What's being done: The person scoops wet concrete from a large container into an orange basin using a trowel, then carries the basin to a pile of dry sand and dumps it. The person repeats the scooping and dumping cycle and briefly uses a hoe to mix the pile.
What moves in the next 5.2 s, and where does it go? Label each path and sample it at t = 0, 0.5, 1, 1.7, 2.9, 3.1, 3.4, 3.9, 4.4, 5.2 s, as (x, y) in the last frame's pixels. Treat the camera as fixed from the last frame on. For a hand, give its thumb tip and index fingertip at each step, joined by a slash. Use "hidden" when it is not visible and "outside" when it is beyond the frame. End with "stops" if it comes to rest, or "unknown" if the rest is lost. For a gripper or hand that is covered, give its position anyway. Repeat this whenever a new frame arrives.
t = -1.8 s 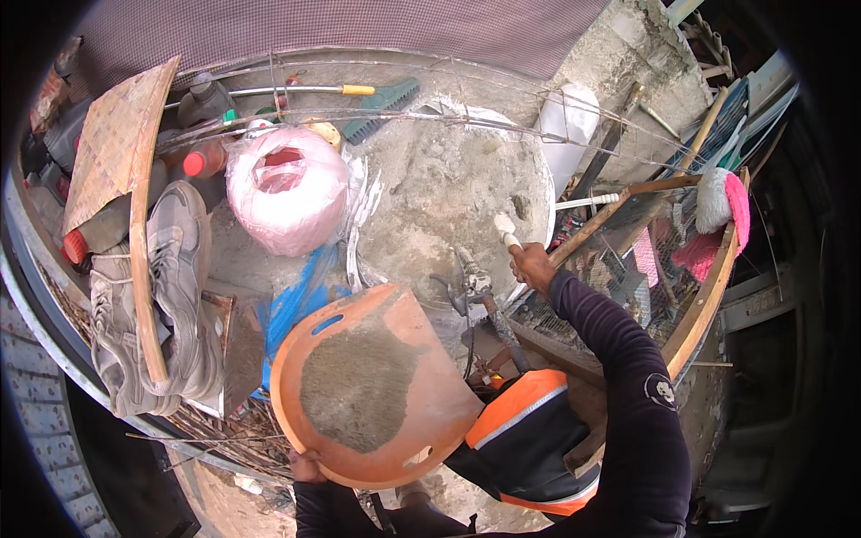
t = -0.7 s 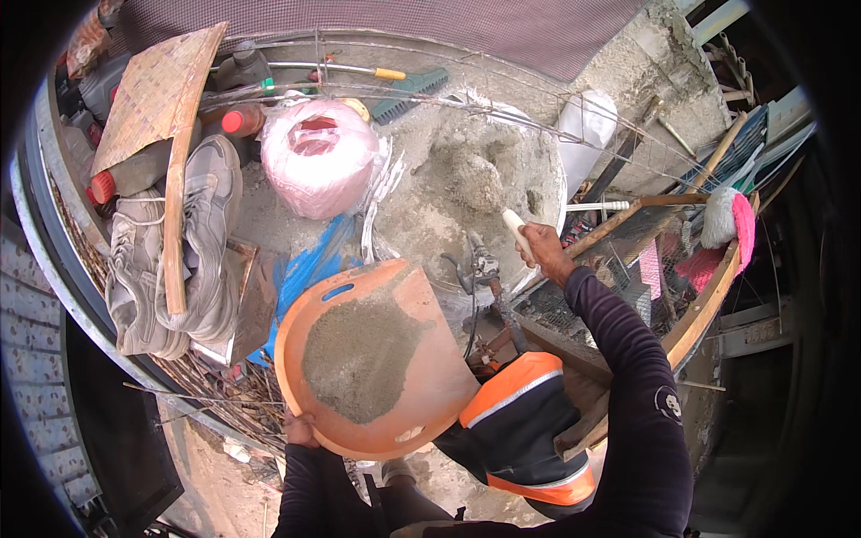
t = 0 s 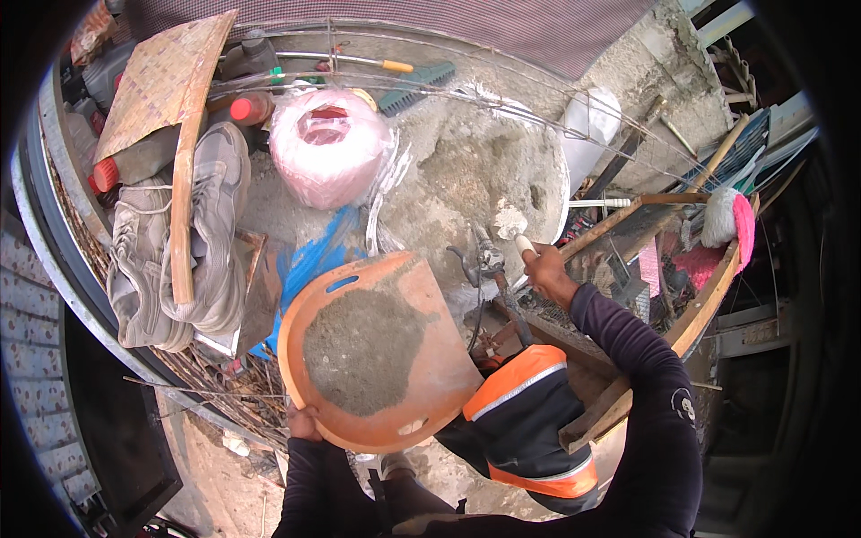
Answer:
white-handled trowel: (518, 235) (474, 195) (498, 218) (541, 233) (523, 225) (524, 225) (481, 295) (548, 229) (527, 261) (517, 215)
right hand: (522, 253)/(525, 249) (480, 202)/(476, 208) (519, 234)/(508, 231) (541, 261)/(549, 258) (534, 238)/(527, 244) (542, 240)/(532, 243) (510, 303)/(493, 295) (553, 252)/(557, 240) (523, 264)/(521, 275) (529, 231)/(523, 235)

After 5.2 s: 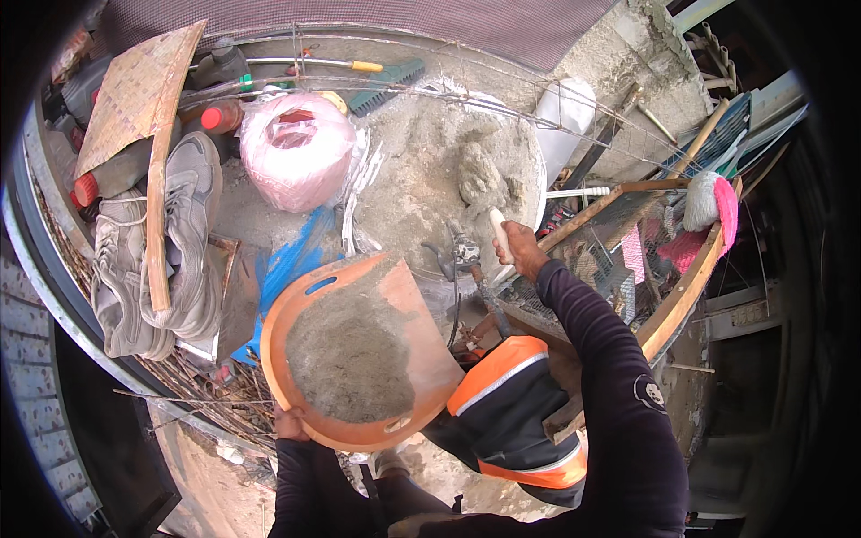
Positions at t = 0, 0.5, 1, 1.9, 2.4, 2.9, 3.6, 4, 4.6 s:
white-handled trowel: (492, 210) (443, 303) (519, 238) (490, 239) (486, 226) (427, 299) (447, 244) (417, 178) (455, 212)
right hand: (505, 225)/(499, 230) (471, 310)/(453, 299) (520, 256)/(519, 255) (497, 245)/(490, 250) (506, 236)/(497, 242) (467, 312)/(450, 291) (465, 248)/(459, 259) (422, 176)/(416, 185) (477, 226)/(469, 234)

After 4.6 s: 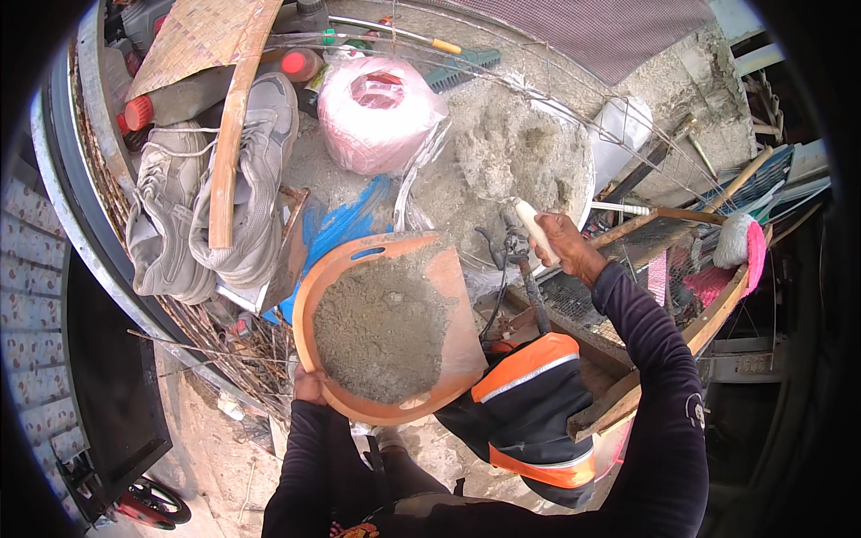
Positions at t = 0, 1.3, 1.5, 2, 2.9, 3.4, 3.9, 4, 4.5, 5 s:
white-handled trowel: (517, 202) (464, 199) (462, 207) (462, 285) (506, 210) (475, 194) (498, 200) (511, 219) (547, 213) (583, 220)
right hand: (536, 219)/(526, 225) (466, 205)/(459, 213) (463, 221)/(456, 228) (487, 301)/(481, 292) (510, 223)/(515, 227) (481, 196)/(477, 207) (515, 217)/(506, 220) (528, 236)/(516, 235) (558, 240)/(560, 226) (572, 222)/(567, 228)

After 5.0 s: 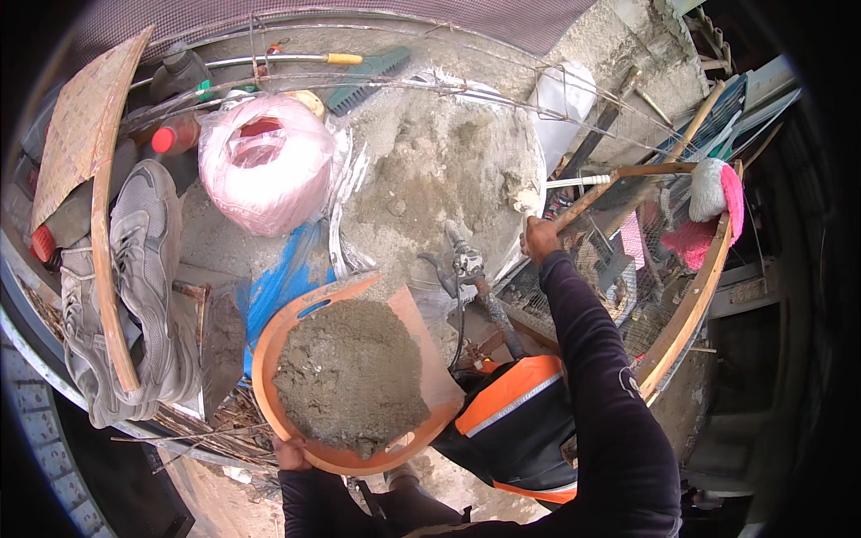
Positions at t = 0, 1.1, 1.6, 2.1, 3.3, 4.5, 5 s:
white-handled trowel: (527, 208) (491, 196) (487, 188) (436, 295) (495, 197) (490, 205) (484, 218)
right hand: (516, 214)/(511, 221) (495, 202)/(490, 207) (502, 201)/(496, 211) (473, 300)/(462, 278) (501, 204)/(494, 208) (508, 223)/(504, 215) (487, 220)/(482, 229)

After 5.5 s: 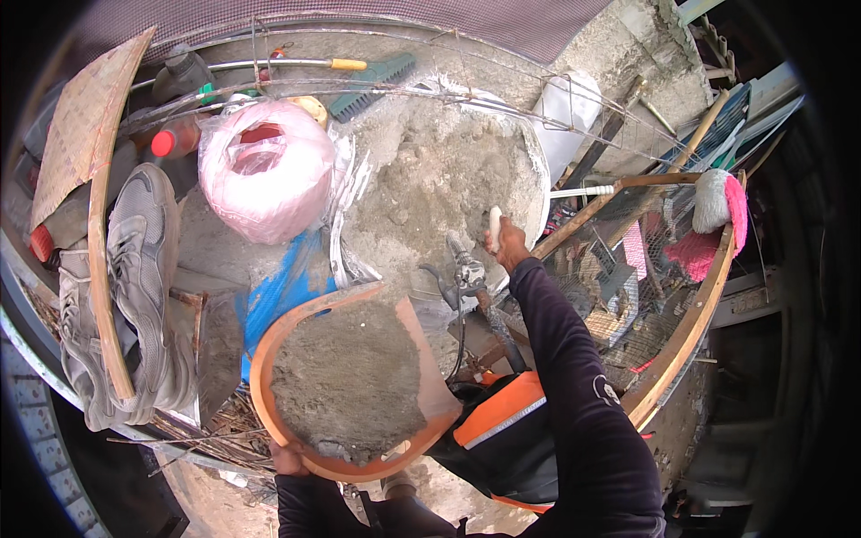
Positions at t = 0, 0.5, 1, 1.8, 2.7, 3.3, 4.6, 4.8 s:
white-handled trowel: (495, 211) (505, 215) (448, 306) (497, 245) (508, 210) (452, 295) (464, 223) (464, 223)
left hand: (296, 448)/(288, 434) (300, 440)/(291, 427) (303, 439)/(294, 427) (298, 448)/(289, 434) (296, 444)/(289, 431) (301, 439)/(291, 430) (288, 434)/(285, 430) (274, 426)/(266, 420)
right hand: (503, 215)/(494, 221) (524, 221)/(518, 241) (475, 322)/(464, 302) (499, 245)/(497, 256) (519, 220)/(510, 228) (481, 299)/(471, 287) (422, 424)/(405, 439) (423, 423)/(406, 439)

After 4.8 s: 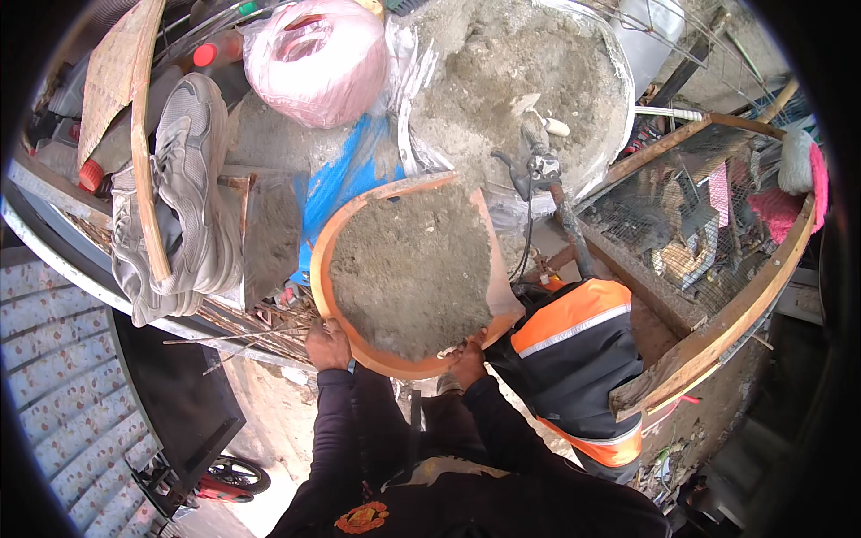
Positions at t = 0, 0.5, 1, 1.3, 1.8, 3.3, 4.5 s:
orange plastic basin: (413, 276) (422, 273) (408, 302) (394, 341) (400, 445) (596, 517) (699, 458)
left hand: (330, 318)/(323, 313) (405, 195)/(385, 186) (372, 232)/(352, 228) (321, 321)/(307, 326) (322, 453)/(325, 456) (602, 494)/(592, 493) (708, 438)/(704, 436)
right hand: (484, 327)/(465, 342) (485, 327)/(466, 338) (480, 336)/(464, 353) (468, 340)/(470, 347) (459, 426)/(465, 419) (607, 530)/(600, 531) (698, 472)/(692, 475)

